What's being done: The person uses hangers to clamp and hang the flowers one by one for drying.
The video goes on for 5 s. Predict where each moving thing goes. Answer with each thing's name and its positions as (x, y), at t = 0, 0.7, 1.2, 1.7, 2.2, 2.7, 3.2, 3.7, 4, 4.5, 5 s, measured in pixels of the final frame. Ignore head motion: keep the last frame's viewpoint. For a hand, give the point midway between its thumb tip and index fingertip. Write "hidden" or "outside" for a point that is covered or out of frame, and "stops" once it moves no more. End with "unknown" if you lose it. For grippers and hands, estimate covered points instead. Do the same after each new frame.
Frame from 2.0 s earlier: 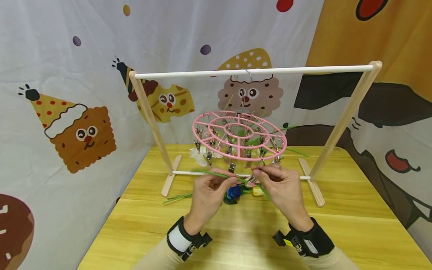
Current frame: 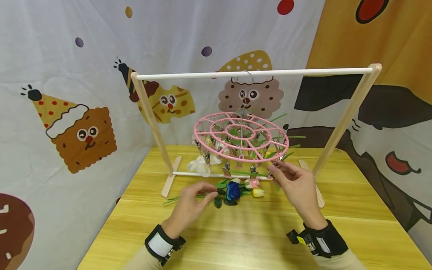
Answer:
blue rose: (229, 192) (229, 192) (229, 193) (230, 195) (233, 200) (243, 203) (262, 196) (273, 195) (276, 197) (254, 200) (249, 196)
left hand: (219, 194) (200, 199) (194, 199) (194, 201) (198, 202) (207, 206) (220, 203) (227, 201) (223, 191) (228, 191) (225, 187)
right hand: (274, 166) (283, 158) (286, 156) (291, 158) (289, 175) (262, 196) (236, 201) (238, 203) (241, 200) (237, 199) (261, 183)

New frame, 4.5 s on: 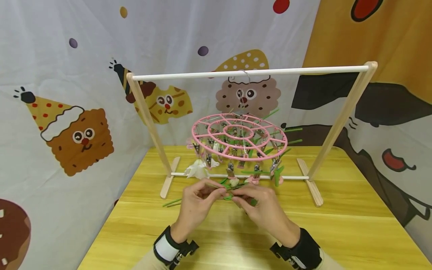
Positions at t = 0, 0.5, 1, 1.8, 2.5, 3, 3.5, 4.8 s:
blue rose: (252, 201) (247, 197) (248, 196) (255, 196) (255, 194) stops
left hand: (226, 191) (224, 187) (225, 186) (230, 185) (231, 182) (232, 181) (233, 180) (236, 179)
right hand: (235, 199) (259, 183) (262, 177) (256, 172) stops

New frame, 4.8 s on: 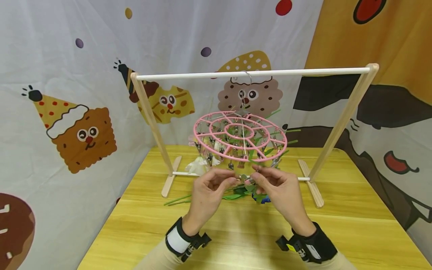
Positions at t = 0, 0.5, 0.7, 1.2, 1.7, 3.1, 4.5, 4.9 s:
blue rose: (259, 193) (267, 195) (268, 192) (271, 184) (272, 179) (267, 178) stops
yellow tulip: (255, 193) (255, 193) (255, 193) (255, 193) (255, 193) (237, 198) (235, 198) (233, 195)
left hand: (237, 179) (237, 186) (236, 190) (228, 200) (219, 209) (197, 204) (218, 198) (224, 194)
right hand: (256, 172) (264, 170) (266, 169) (277, 165) (286, 165) (244, 206) (244, 205) (239, 203)

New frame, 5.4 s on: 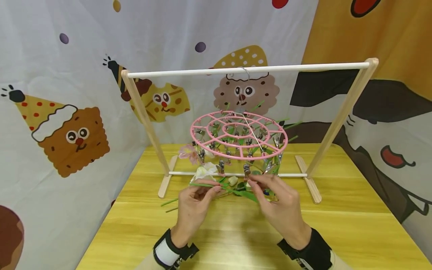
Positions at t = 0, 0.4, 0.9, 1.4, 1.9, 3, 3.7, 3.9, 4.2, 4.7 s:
yellow tulip: (243, 193) (245, 191) (246, 190) (244, 188) (246, 185) (247, 180) (263, 190) (264, 192) (271, 190) (276, 186)
left hand: (222, 189) (223, 186) (225, 184) (228, 182) (231, 180) (238, 178) (237, 180) (236, 181) (232, 184) (215, 189)
right hand: (252, 183) (256, 177) (253, 172) (250, 172) (257, 167) (253, 169) (257, 170) (259, 168) (265, 166) (273, 163)

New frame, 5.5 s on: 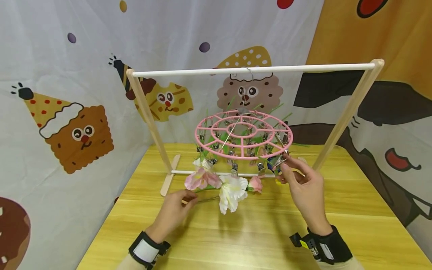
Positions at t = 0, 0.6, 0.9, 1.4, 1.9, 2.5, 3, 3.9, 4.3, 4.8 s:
pink rose with thin stem: (254, 184) (255, 187) (258, 190) (256, 207) (257, 211) (254, 202) (245, 199) (246, 196) (244, 192) (244, 189)
left hand: (199, 200) (202, 207) (207, 210) (216, 219) (219, 222) (200, 192) (219, 188) (216, 180) (220, 177) (222, 177)
right hand: (286, 163) (279, 192) (266, 203) (255, 208) (257, 215) (257, 207) (246, 203) (251, 178) (250, 173) (248, 171)

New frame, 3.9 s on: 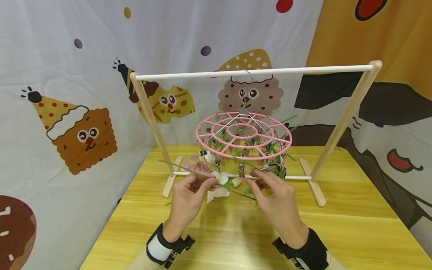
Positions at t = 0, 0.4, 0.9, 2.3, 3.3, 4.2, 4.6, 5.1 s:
pink rose with thin stem: (245, 195) (243, 192) (243, 189) (245, 181) (244, 178) (257, 177) (264, 176) (268, 174)
left hand: (217, 180) (220, 178) (223, 177) (232, 178) (234, 176) (216, 187) (200, 192) (191, 193)
right hand: (251, 179) (250, 174) (248, 171) (253, 171) (253, 171) (266, 167) (272, 165) (278, 164)

